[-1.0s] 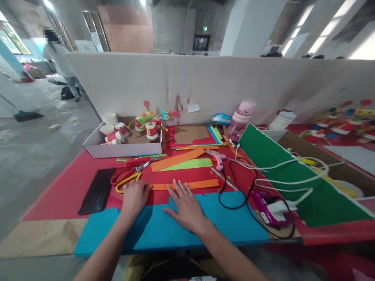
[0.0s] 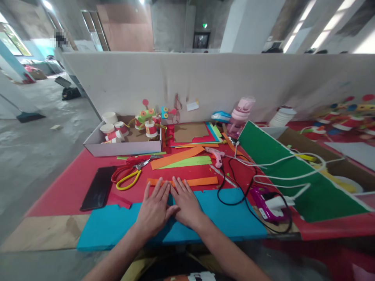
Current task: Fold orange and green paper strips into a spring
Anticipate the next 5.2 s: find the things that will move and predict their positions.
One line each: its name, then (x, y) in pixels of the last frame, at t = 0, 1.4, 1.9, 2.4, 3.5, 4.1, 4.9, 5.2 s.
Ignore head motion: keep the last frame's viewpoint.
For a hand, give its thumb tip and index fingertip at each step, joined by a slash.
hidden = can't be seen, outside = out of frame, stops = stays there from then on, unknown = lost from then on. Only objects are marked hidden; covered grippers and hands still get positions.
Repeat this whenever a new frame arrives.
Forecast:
orange paper strip: (183, 182) (182, 184) (182, 183) (181, 178) (186, 178) (185, 178) (191, 178) (191, 178)
small metal blade: hidden hidden hidden hidden (145, 173) (144, 180) (150, 179) (150, 181)
left hand: (173, 203)/(170, 185) (170, 205)/(167, 185) (182, 205)/(178, 185) (163, 197)/(159, 181) (125, 181)/(135, 171) (123, 187)/(134, 177) (134, 184)/(146, 177) (134, 186)/(147, 178)
right hand: (166, 205)/(168, 183) (189, 199)/(189, 182) (194, 198)/(193, 181) (182, 186)/(184, 172) (155, 184)/(157, 176) (157, 183)/(160, 179) (168, 176)/(162, 178) (169, 176)/(161, 178)

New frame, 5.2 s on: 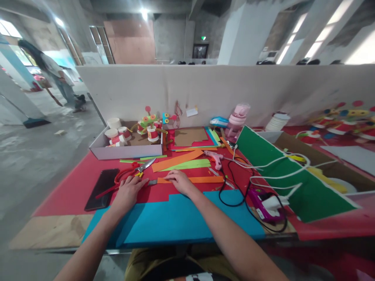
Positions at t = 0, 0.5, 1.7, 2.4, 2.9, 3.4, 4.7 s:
small metal blade: (152, 183) (153, 184) (157, 183) (161, 184) (164, 185) (158, 182) (160, 181)
left hand: (137, 187)/(148, 180) (138, 188)/(150, 181) (144, 189)/(154, 180) (146, 190)/(157, 180) (150, 190)/(160, 181) (143, 186)/(153, 178) (149, 185)/(156, 179)
right hand: (169, 178)/(162, 179) (170, 178)/(163, 179) (178, 180)/(172, 179) (178, 179)/(172, 178) (179, 178)/(172, 178) (175, 179)/(169, 178) (179, 181)/(173, 178)

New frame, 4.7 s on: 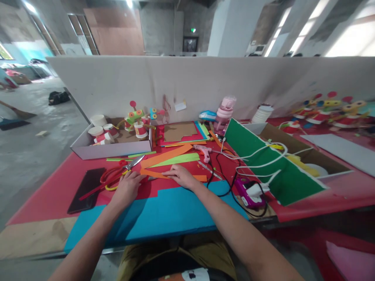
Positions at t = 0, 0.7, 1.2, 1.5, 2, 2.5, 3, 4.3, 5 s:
orange paper strip: (174, 176) (173, 177) (173, 177) (173, 176) (174, 177) (172, 176) (172, 176) (171, 175) (165, 175)
small metal blade: (149, 178) (149, 179) (153, 181) (155, 180) (162, 180) (163, 180) (165, 180) (163, 179) (167, 181)
left hand: (137, 182)/(145, 176) (137, 182)/(145, 177) (140, 183)/(148, 177) (143, 183)/(151, 178) (149, 184)/(156, 178) (151, 183)/(158, 176) (153, 184)/(161, 177) (150, 181)/(157, 176) (153, 184)/(161, 177)
right hand: (168, 176)/(162, 174) (167, 178)/(162, 174) (169, 175)/(162, 175) (169, 175)/(162, 175) (170, 174)/(162, 175) (180, 176)/(174, 175) (180, 176)/(174, 174) (179, 168)/(174, 166) (181, 177)/(175, 174)

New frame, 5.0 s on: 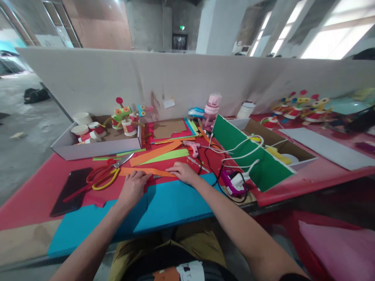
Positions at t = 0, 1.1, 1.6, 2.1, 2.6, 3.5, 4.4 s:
small metal blade: (156, 177) (162, 177) (155, 175) (159, 176) (163, 177) (170, 178) hidden
left hand: (143, 181)/(151, 174) (148, 182)/(157, 175) (144, 179)/(151, 173) (145, 181)/(154, 174) (150, 181)/(159, 175) (159, 182)/(167, 177) (149, 167)/(153, 164)
right hand: (170, 172)/(165, 170) (171, 172)/(165, 170) (171, 166)/(167, 165) (174, 173)/(169, 171) (174, 172)/(169, 171) (175, 172)/(169, 171) (154, 167)/(155, 162)

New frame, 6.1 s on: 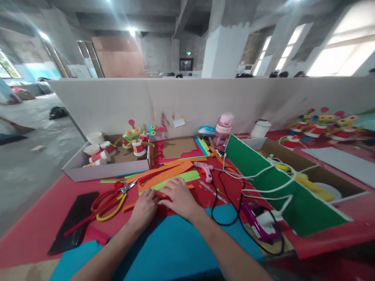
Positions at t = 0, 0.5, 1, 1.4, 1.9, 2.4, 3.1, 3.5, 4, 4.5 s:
orange paper strip: (157, 198) (163, 201) (162, 200) (162, 200) (164, 203) (163, 202) (164, 200) (170, 201) stops
left hand: (157, 200)/(159, 201) (158, 203)/(159, 205) (155, 200)/(157, 203) (155, 202)/(158, 204) (155, 202)/(155, 204) (155, 200)/(155, 205) (164, 205)/(164, 207) (167, 207)/(169, 205) (167, 208)/(170, 205) (168, 208)/(171, 202)
right hand: (159, 200)/(159, 193) (168, 203)/(168, 203) (168, 199)/(170, 200) (167, 201)/(169, 201) (167, 201)/(171, 201) (168, 198)/(172, 200) (169, 199)/(171, 201) (175, 198)/(179, 200) (185, 197)/(187, 199) (185, 197)/(188, 198)

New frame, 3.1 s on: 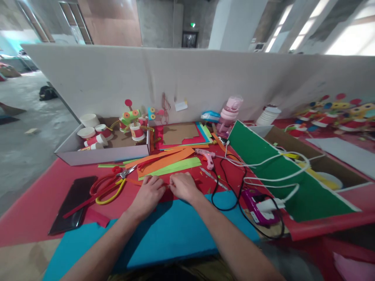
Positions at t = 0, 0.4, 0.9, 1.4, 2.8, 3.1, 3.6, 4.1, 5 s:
left hand: (165, 191)/(165, 192) (168, 192)/(170, 190) (168, 194)/(171, 190) (169, 193)/(172, 187) (169, 191)/(170, 189) (166, 191)/(173, 187) (166, 190)/(173, 186) (167, 191)/(173, 187) (168, 192)/(170, 192)
right hand: (171, 184)/(172, 186) (176, 183)/(181, 185) (186, 183)/(188, 185) (186, 183)/(190, 184) (177, 183)/(181, 185) (190, 182)/(192, 184) (191, 181)/(194, 182) (205, 178)/(200, 174) (176, 196)/(171, 181)

